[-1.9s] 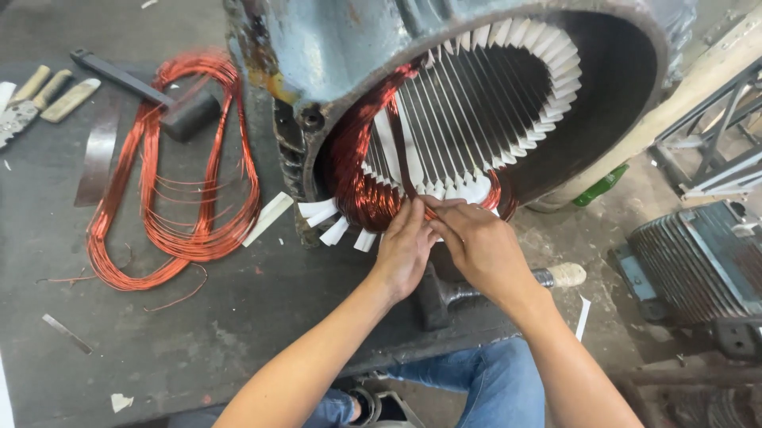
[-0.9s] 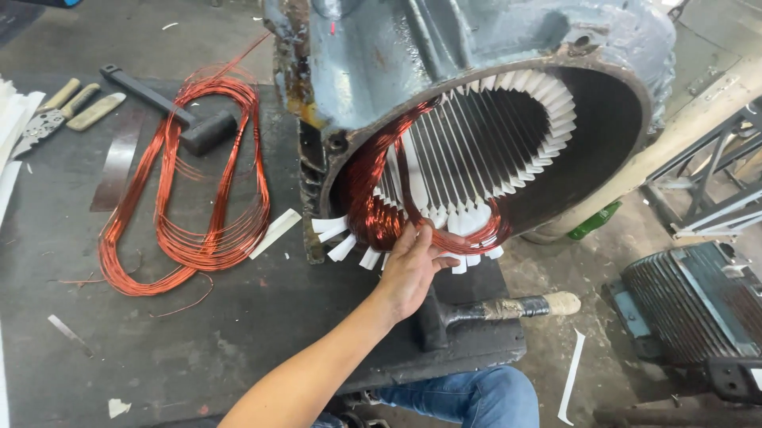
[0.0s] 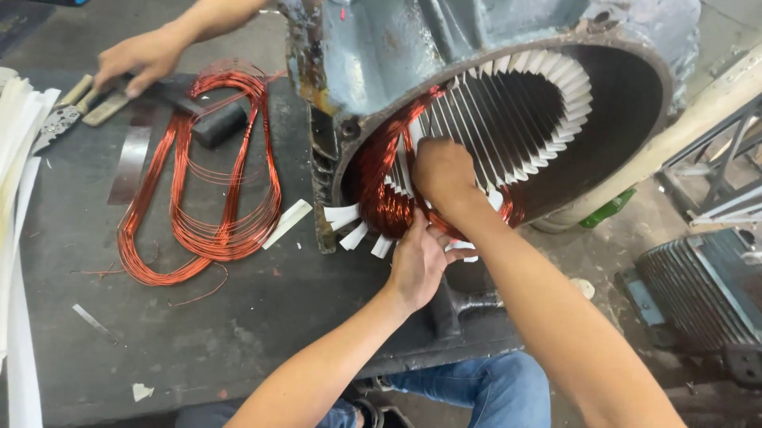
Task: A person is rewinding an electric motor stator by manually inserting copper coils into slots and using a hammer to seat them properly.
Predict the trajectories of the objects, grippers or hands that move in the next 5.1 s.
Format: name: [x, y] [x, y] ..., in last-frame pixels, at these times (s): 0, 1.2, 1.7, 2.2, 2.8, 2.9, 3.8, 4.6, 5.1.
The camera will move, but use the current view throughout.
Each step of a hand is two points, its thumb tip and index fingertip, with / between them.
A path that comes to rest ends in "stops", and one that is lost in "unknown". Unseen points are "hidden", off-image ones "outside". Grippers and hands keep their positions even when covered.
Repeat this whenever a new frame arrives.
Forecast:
copper wire coil: [443, 226] [501, 217] [505, 217] [510, 218] [510, 216] [510, 217] [509, 220] [505, 215] [501, 221]
left hand: [419, 209]/[458, 208] [441, 241]/[463, 248] [449, 252]/[448, 247] [441, 252]/[437, 237] [426, 248]/[428, 232] [425, 248]/[429, 233] [428, 251]/[447, 222] [433, 244]/[446, 218] [429, 247]/[444, 217]
right hand: [422, 160]/[424, 159] [427, 217]/[431, 215] [426, 218]/[434, 228] [432, 216]/[437, 212] [438, 221]/[441, 218] [439, 223]/[443, 219] [444, 227]/[440, 224] [441, 217]/[440, 210] [442, 219]/[440, 213]

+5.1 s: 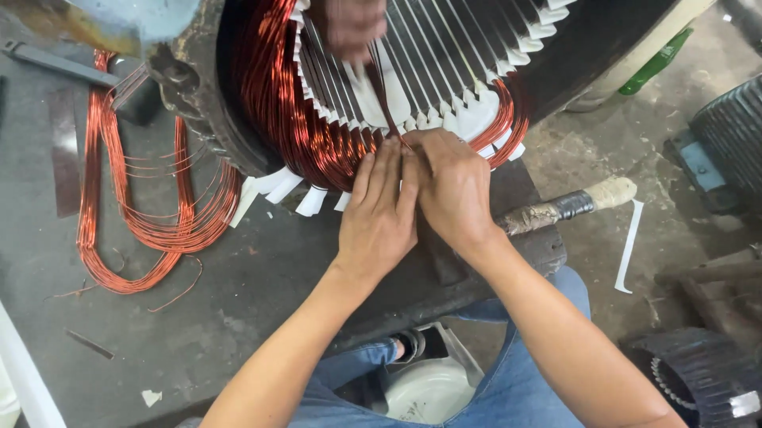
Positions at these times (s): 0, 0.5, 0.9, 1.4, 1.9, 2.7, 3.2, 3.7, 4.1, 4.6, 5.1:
copper wire coil: [491, 137] [491, 130] [496, 125] [495, 129] [502, 129] [494, 130] [489, 134] [458, 163] [456, 160] [451, 165] [453, 158]
pair of white paper guide strips: [374, 86] [374, 86] [374, 86] [374, 86] [374, 86] [374, 86] [374, 86] [374, 86] [374, 86] [365, 77] outside
left hand: [404, 192]/[412, 151] [399, 190]/[425, 152] [408, 184]/[408, 153] [414, 185]/[411, 156] [416, 172]/[415, 153] [422, 164]/[416, 151] [419, 163]/[413, 150] [424, 174]/[415, 154] [451, 182]/[420, 155] [422, 162]/[418, 167] [419, 162]/[409, 170]
right hand: [413, 152]/[409, 145] [418, 150]/[412, 143] [417, 150]/[405, 146] [423, 161]/[414, 155] [436, 168]/[432, 161] [435, 165]/[438, 163] [430, 168]/[430, 160] [466, 170]/[484, 144] [470, 174]/[488, 152] [380, 96]/[379, 75] outside

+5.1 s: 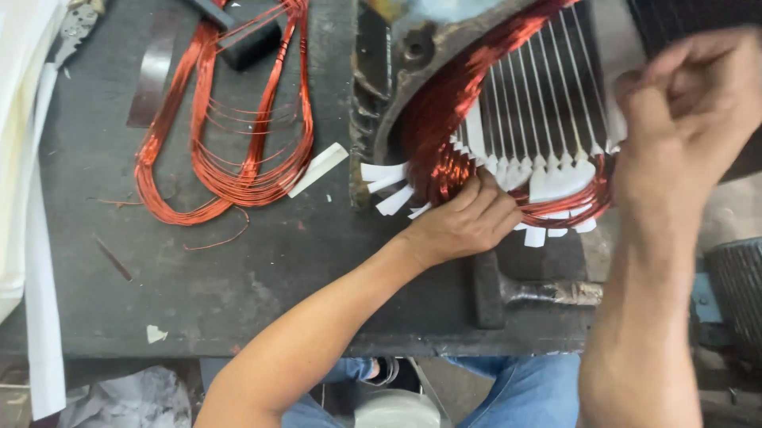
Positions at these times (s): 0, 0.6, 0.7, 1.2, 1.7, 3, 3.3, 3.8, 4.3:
copper wire coil: [550, 214] [600, 201] [599, 201] [549, 220] stops
pair of white paper guide strips: [619, 53] [500, 67] [498, 65] [666, 139] [616, 127] [591, 107] [611, 116] [642, 140] [638, 141]
right hand: [645, 85]/[664, 70] [468, 135]/[487, 140] [483, 132]/[487, 136] [684, 176]/[698, 202] [645, 185]/[637, 198] [634, 168]/[628, 180] [678, 177]/[671, 199] [656, 185]/[642, 196] [674, 187]/[634, 172]

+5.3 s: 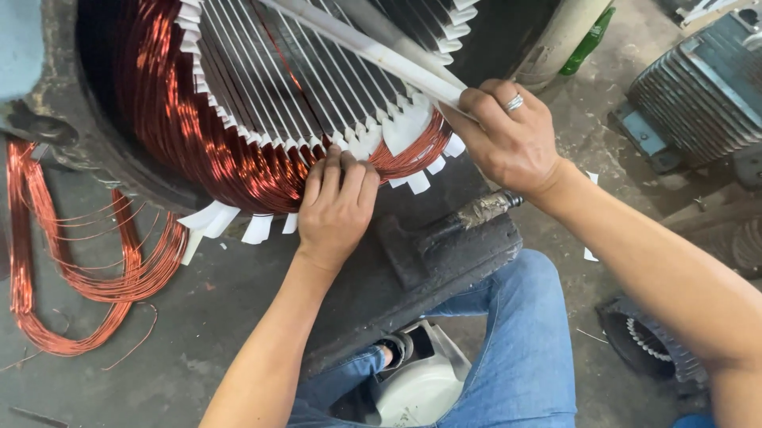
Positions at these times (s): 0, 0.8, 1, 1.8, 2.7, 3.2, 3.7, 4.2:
copper wire coil: [411, 159] [408, 162] [407, 160] [405, 163] [402, 164] [402, 164] [401, 164] [396, 166]
pair of white paper guide strips: [387, 50] [417, 40] [425, 42] [382, 39] hidden hidden hidden outside
left hand: [369, 164]/[362, 172] [362, 163]/[359, 175] [367, 162]/[359, 176] [357, 163]/[358, 174] [358, 167]/[357, 169] [364, 175]/[358, 172] [359, 178]/[355, 176] [347, 168]/[350, 177]
right hand: [456, 110]/[442, 99] [437, 82]/[422, 51] [475, 67]/[456, 13] [410, 85]/[385, 52] unknown

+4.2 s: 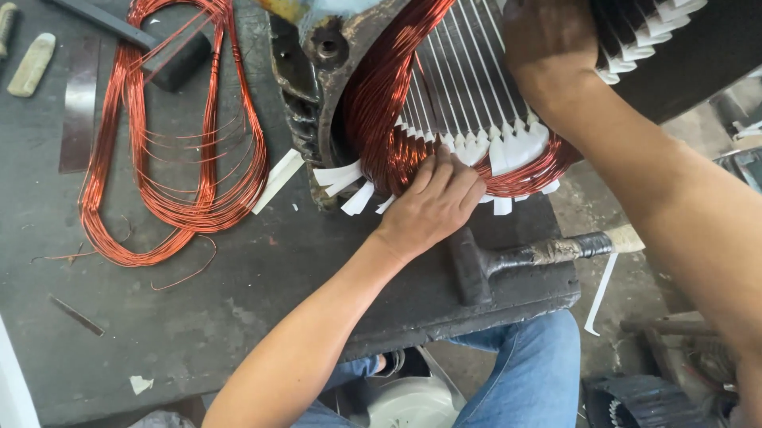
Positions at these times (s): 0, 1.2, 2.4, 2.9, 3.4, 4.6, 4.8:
pair of white paper guide strips: [506, 18] [522, 53] [539, 29] [537, 27] [547, 47] stops
right hand: [530, 25]/[524, 14] [468, 24]/[515, 21] [578, 114]/[583, 84] [587, 100]/[572, 70] [490, 199]/[488, 174] stops

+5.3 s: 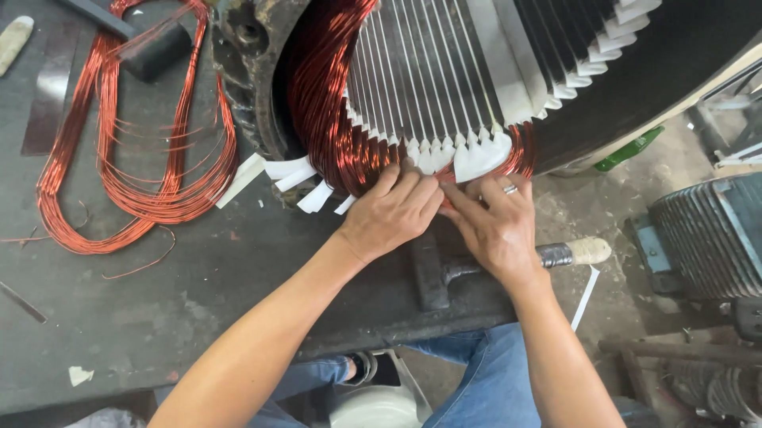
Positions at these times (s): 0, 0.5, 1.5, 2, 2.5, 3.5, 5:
copper wire coil: [458, 188] [462, 185] [463, 182] [488, 191] [476, 196] [481, 189] [511, 165]
hammer with taped handle: [486, 265] [486, 265] [486, 265] [486, 265] [486, 265] [486, 265] [518, 290]
left hand: [435, 189]/[428, 180] [434, 188]/[426, 179] [440, 199]/[428, 189] [478, 223]/[456, 198] [473, 205]/[447, 191] [468, 211]/[445, 199] [505, 185]/[485, 179]
right hand: [442, 210]/[444, 188] [441, 203]/[445, 183] [449, 213]/[454, 189] [508, 209]/[516, 185] [490, 201]/[512, 179] [501, 196]/[521, 181] [517, 307]/[526, 274]

